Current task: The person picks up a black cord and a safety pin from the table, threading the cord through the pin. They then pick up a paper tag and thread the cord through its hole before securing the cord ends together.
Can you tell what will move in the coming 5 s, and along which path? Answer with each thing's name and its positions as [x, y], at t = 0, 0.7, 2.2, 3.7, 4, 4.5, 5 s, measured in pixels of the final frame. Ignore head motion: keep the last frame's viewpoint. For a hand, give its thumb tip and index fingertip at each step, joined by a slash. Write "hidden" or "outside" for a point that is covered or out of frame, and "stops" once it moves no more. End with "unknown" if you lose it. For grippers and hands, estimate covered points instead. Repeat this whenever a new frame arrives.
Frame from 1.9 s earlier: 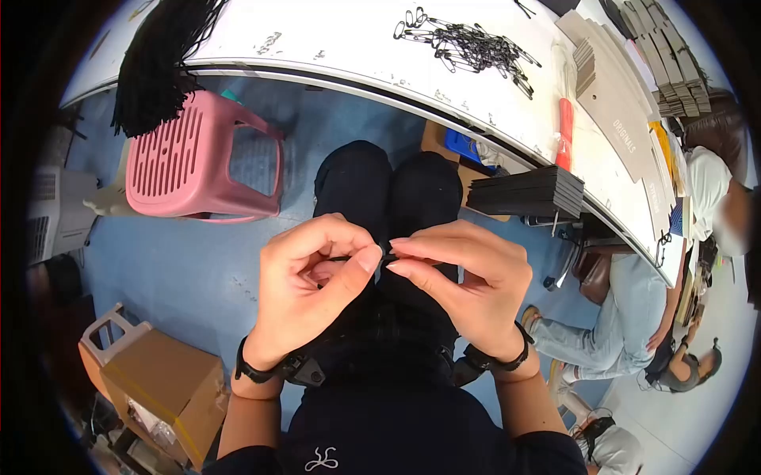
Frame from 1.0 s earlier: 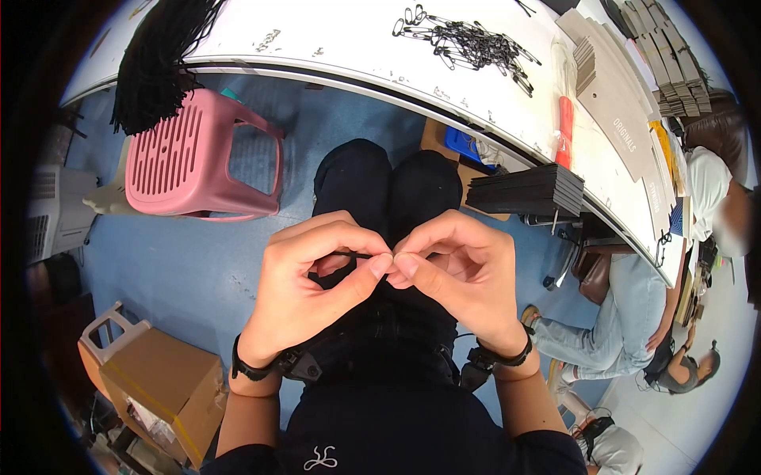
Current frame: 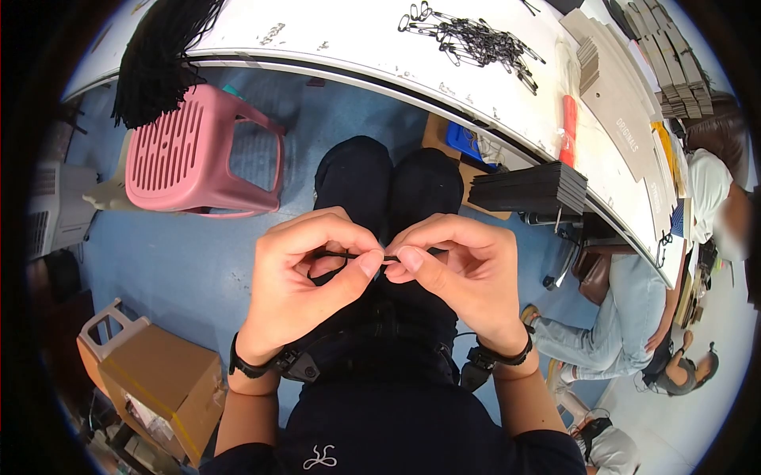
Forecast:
black cord: [342, 254] [342, 254] [352, 256] [338, 266] [341, 278] [351, 279] [310, 247]
left hand: [371, 259]/[372, 251] [371, 260]/[372, 251] [374, 264]/[378, 257] [370, 266]/[371, 257] [368, 275]/[372, 265] [375, 276]/[380, 265] [348, 236]/[346, 231]

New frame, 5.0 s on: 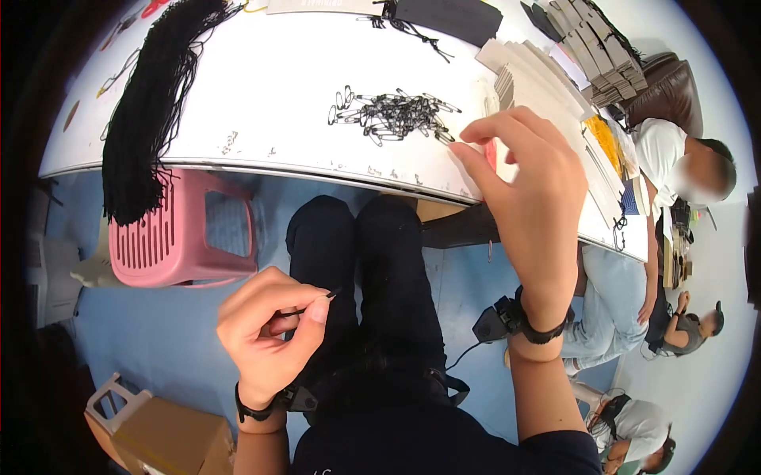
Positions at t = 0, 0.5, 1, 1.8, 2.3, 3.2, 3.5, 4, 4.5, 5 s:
black cord: [295, 312] [298, 295] [304, 287] [413, 264] [393, 284] [432, 273] [429, 274] [426, 271] [429, 273] [425, 294]
black safety pin: [444, 137] [441, 128] [457, 113] [450, 205] [442, 264] [434, 272] [432, 273] [429, 271] [432, 272] [429, 294]
left hand: [322, 299]/[319, 296] [327, 280]/[327, 275] [337, 270]/[334, 269] [417, 270]/[400, 268] [416, 274]/[417, 264] [410, 288]/[422, 276] [405, 288]/[417, 274] [406, 284]/[417, 271] [408, 285]/[419, 275] [409, 295]/[418, 276]
right hand: [475, 148]/[486, 139] [464, 138]/[475, 139] [472, 132]/[475, 124] [470, 293]/[490, 258] [453, 281]/[496, 280] [430, 286]/[466, 287] [433, 288]/[472, 290] [427, 290]/[463, 289] [434, 296]/[461, 296] [428, 319]/[448, 312]

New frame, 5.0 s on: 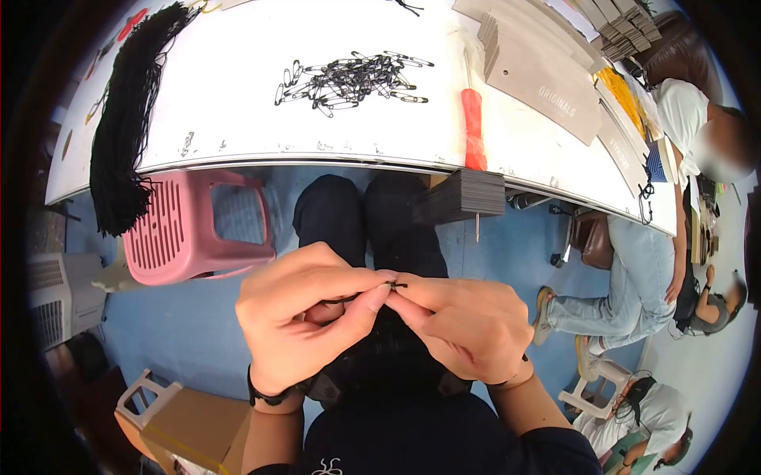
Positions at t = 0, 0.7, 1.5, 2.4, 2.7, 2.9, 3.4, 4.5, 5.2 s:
black cord: [392, 285] [380, 303] [379, 291] [385, 270] [385, 275] [387, 278] [391, 282] [363, 278] [346, 271]
black safety pin: [398, 285] [382, 310] [388, 302] hidden hidden hidden hidden hidden hidden
left hand: [376, 285]/[380, 265] [370, 306]/[364, 298] [371, 299]/[371, 284] [371, 277]/[368, 271] [371, 282]/[370, 279] [372, 282]/[373, 277] [378, 290]/[374, 282] [348, 273]/[355, 256] [325, 269]/[318, 265]
right hand: [400, 313]/[419, 306] [400, 308]/[392, 284] [397, 297]/[397, 280] [398, 280]/[398, 252] [392, 283]/[396, 260] [393, 285]/[395, 265] [399, 283]/[397, 269] [401, 283]/[396, 271] [361, 277]/[363, 267]

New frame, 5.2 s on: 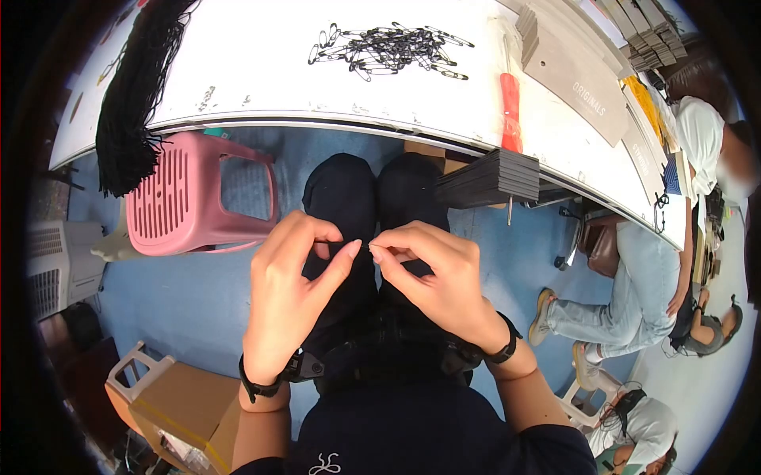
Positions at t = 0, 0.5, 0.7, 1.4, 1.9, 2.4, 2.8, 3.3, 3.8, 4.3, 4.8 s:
black cord: [364, 247] [363, 246] [354, 233] [372, 237] [377, 237] [379, 251] [378, 243] [372, 246] [371, 255] [369, 250] [380, 246]
left hand: [342, 243]/[336, 238] [362, 252]/[357, 252] [341, 221]/[355, 222] [364, 224]/[380, 227] [373, 243]/[378, 238] [375, 249]/[381, 252] [381, 249]/[387, 243] [381, 249]/[379, 241] [385, 265]/[386, 259] [381, 259]/[388, 248] [383, 250]/[385, 239]
right hand: [379, 255]/[383, 244] [381, 236]/[384, 224] [378, 247]/[376, 237] [396, 262]/[389, 251] [390, 249]/[392, 238] [389, 252]/[394, 243] [395, 247]/[399, 237] [391, 245]/[398, 234] [395, 247]/[398, 235] stops

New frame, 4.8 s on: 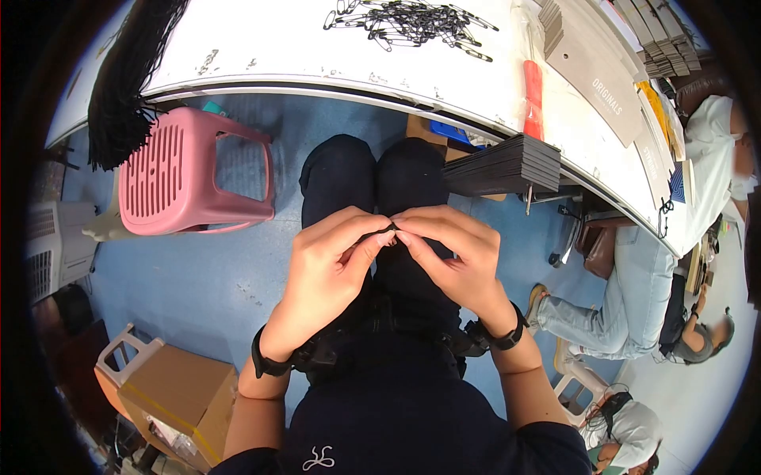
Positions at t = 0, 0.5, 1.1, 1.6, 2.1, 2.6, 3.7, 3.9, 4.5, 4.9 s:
black cord: [383, 230] [381, 228] [385, 238] [392, 232] [394, 213] [394, 218] [386, 223] [389, 227] [392, 224] [384, 228]
left hand: [386, 235]/[389, 224] [385, 232]/[381, 226] [382, 241]/[380, 235] [382, 233]/[387, 224] [379, 218]/[381, 205] [380, 222]/[382, 208] [369, 220]/[383, 214] [368, 222]/[381, 213] [372, 228]/[383, 211] [353, 212]/[362, 180]
right hand: [404, 234]/[403, 221] [401, 229]/[404, 221] [403, 233]/[401, 226] [399, 240]/[397, 230] [410, 228]/[416, 207] [399, 227]/[399, 213] [411, 231]/[417, 220] [400, 243]/[408, 228] [402, 232]/[410, 222] [410, 239]/[414, 228]

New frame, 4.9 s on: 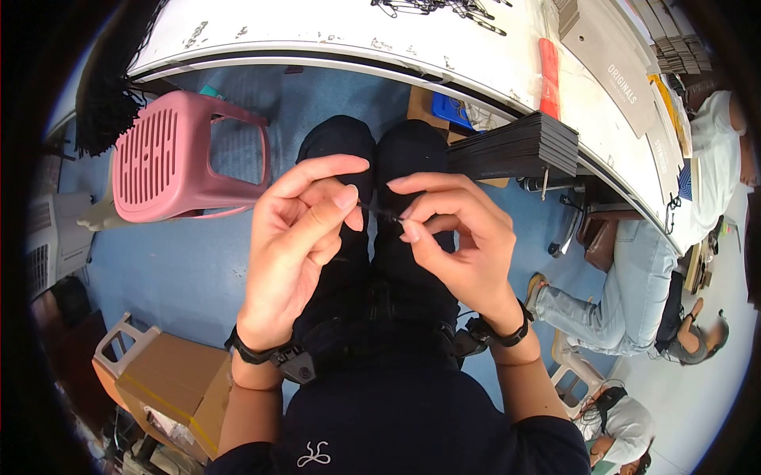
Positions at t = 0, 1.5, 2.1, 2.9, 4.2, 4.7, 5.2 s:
black cord: [380, 213] [355, 223] [260, 223] [298, 193] [512, 200] [490, 205] hidden
beige ORIGINALS paper tag: [610, 69] [610, 69] [610, 69] [507, 223] [510, 183] [512, 188] [495, 243]
black paper tag: hidden hidden hidden hidden [533, 174] [532, 176] [494, 214]
left hand: [346, 195]/[357, 160] [327, 209]/[315, 171] [232, 205]/[220, 183] [295, 207]/[285, 183] [492, 190]/[523, 175] [498, 183]/[515, 164] [480, 241]/[493, 221]
right hand: [408, 225]/[412, 213] [441, 299]/[447, 279] [631, 124]/[651, 107] [506, 245]/[520, 238] [503, 199]/[486, 213] [495, 199]/[479, 210] [471, 223]/[469, 231]

